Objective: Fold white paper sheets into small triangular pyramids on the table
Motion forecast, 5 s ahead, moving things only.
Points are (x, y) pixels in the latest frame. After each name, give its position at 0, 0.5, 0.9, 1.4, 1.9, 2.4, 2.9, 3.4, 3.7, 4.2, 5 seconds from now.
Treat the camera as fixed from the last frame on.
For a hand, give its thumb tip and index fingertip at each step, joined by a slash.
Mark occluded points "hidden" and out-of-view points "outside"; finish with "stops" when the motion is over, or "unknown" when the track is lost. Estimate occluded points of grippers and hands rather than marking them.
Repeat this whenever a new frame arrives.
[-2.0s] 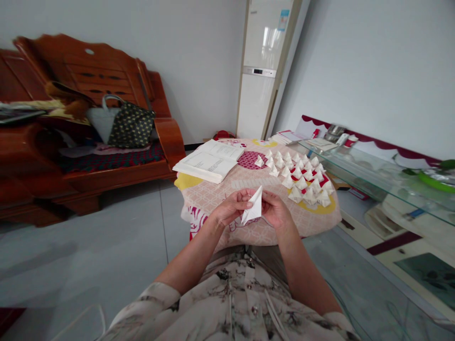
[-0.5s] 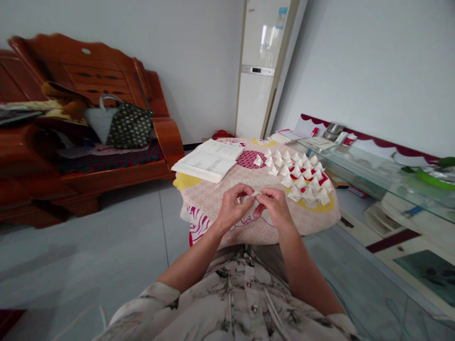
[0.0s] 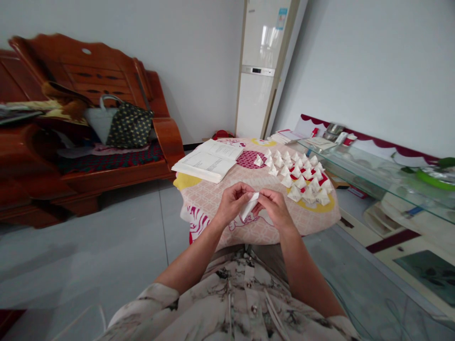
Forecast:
folded white paper: (250, 206) (249, 208) (248, 212) (254, 200) (254, 189) (252, 197) (255, 207) stops
left hand: (255, 193)/(252, 194) (257, 195)/(249, 200) (256, 197)/(251, 202) (250, 195)/(246, 201) (249, 197)/(247, 192) (251, 194)/(247, 198) (259, 207)/(254, 201) (259, 204)/(253, 198) (258, 203)/(252, 199) (256, 203)/(253, 202) (255, 201)/(253, 204)
right hand: (254, 195)/(254, 203) (258, 193)/(257, 203) (256, 197)/(257, 205) (267, 192)/(267, 198) (267, 189)/(267, 190) (267, 195)/(265, 193) (259, 199)/(258, 202) stops

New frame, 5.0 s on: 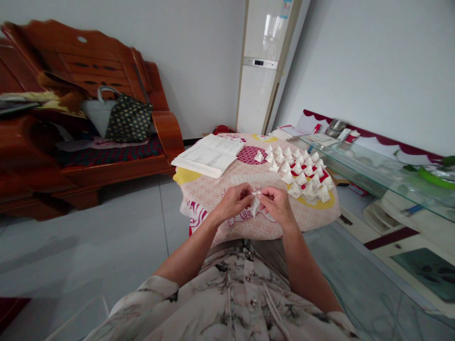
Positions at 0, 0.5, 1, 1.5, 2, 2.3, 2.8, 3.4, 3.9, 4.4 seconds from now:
folded white paper: (255, 203) (255, 206) (254, 203) (253, 207) (255, 196) (260, 191) (252, 195) (250, 191) (246, 191) (246, 191)
left hand: (255, 197)/(253, 200) (257, 194)/(255, 197) (255, 194)/(253, 198) (254, 196)/(251, 201) (248, 183)/(251, 183) (262, 200)/(264, 193) (253, 190)/(254, 192) (249, 188)/(248, 189) (250, 190)/(244, 195) (250, 190)/(244, 195)
right hand: (257, 196)/(260, 200) (257, 197)/(261, 203) (257, 195)/(257, 202) (255, 199)/(256, 206) (262, 192)/(261, 196) (263, 189)/(261, 192) (269, 185)/(267, 190) (258, 194)/(257, 198) stops

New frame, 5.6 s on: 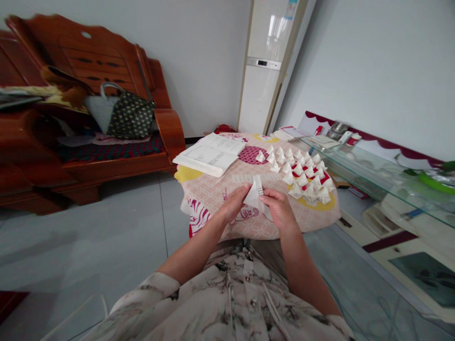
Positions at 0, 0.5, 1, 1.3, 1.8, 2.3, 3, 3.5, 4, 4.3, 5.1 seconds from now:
folded white paper: (255, 194) (256, 194) (257, 196) (259, 193) (261, 193) (260, 191) (259, 194) (257, 199) (254, 204) (255, 208) (252, 209)
right hand: (259, 198)/(259, 199) (263, 197)/(261, 197) (266, 193)/(266, 193) (267, 192)/(268, 191) (272, 190)/(270, 191) (268, 198)/(270, 189) (269, 203)/(269, 194) (267, 206)/(267, 197) (264, 200)/(264, 198) (259, 197)/(260, 196) (256, 200)/(255, 202)

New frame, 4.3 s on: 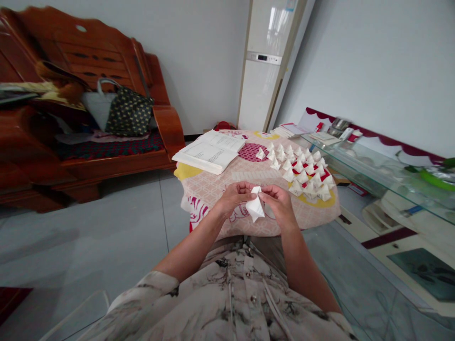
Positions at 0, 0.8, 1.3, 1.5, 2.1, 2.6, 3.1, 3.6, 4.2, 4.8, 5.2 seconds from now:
folded white paper: (255, 206) (253, 207) (253, 207) (252, 208) (253, 208) (253, 195) (261, 197) (256, 196) (250, 183) stops
left hand: (259, 197)/(256, 191) (251, 196)/(246, 197) (253, 197)/(250, 198) (256, 198)/(253, 198) (257, 196)/(256, 191) (248, 187)/(247, 182) (260, 192)/(262, 195) (258, 187)/(258, 192) (250, 174)/(251, 178) (253, 172)/(247, 177) (258, 176)/(253, 179)
right hand: (259, 194)/(260, 193) (256, 197)/(255, 199) (256, 195)/(255, 200) (258, 192)/(257, 197) (256, 196)/(257, 201) (260, 202)/(259, 185) (266, 191)/(269, 186) (266, 185)/(266, 183) (257, 183)/(257, 190) (258, 179)/(260, 181) (258, 175)/(259, 178)

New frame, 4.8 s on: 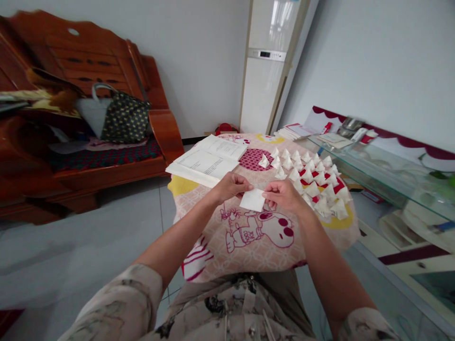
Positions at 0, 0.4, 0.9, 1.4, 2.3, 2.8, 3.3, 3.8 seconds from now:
folded white paper: (253, 200) (253, 199) (249, 184) (249, 187) (252, 187) (251, 192) (251, 189) (252, 188)
left hand: (256, 189)/(249, 194) (262, 192)/(256, 195) (252, 177)/(250, 182) (253, 179)/(249, 185) (253, 176)/(251, 184) (256, 183)/(251, 187) (255, 179)/(249, 183) (255, 178)/(247, 184)
right hand: (262, 196)/(265, 199) (262, 191)/(263, 193) (260, 191)/(259, 188) (256, 191)/(259, 195) (258, 187)/(262, 196) (258, 191)/(262, 201) (255, 191)/(259, 199) (251, 194)/(253, 202)

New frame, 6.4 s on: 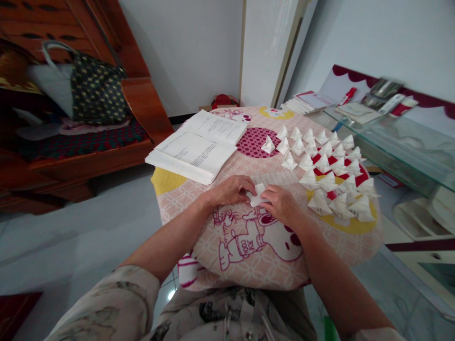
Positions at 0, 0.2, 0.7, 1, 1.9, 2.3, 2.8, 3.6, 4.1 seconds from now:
left hand: (251, 203)/(259, 199) (251, 202)/(259, 196) (250, 193)/(252, 195) (251, 190)/(251, 193) (251, 188)/(248, 188) (247, 194)/(249, 193) (253, 197)/(253, 193) (257, 195)/(252, 196) (252, 193)/(248, 196)
right hand: (261, 203)/(262, 204) (261, 201)/(262, 206) (267, 198)/(265, 203) (267, 196)/(266, 202) (267, 194)/(267, 199) stops

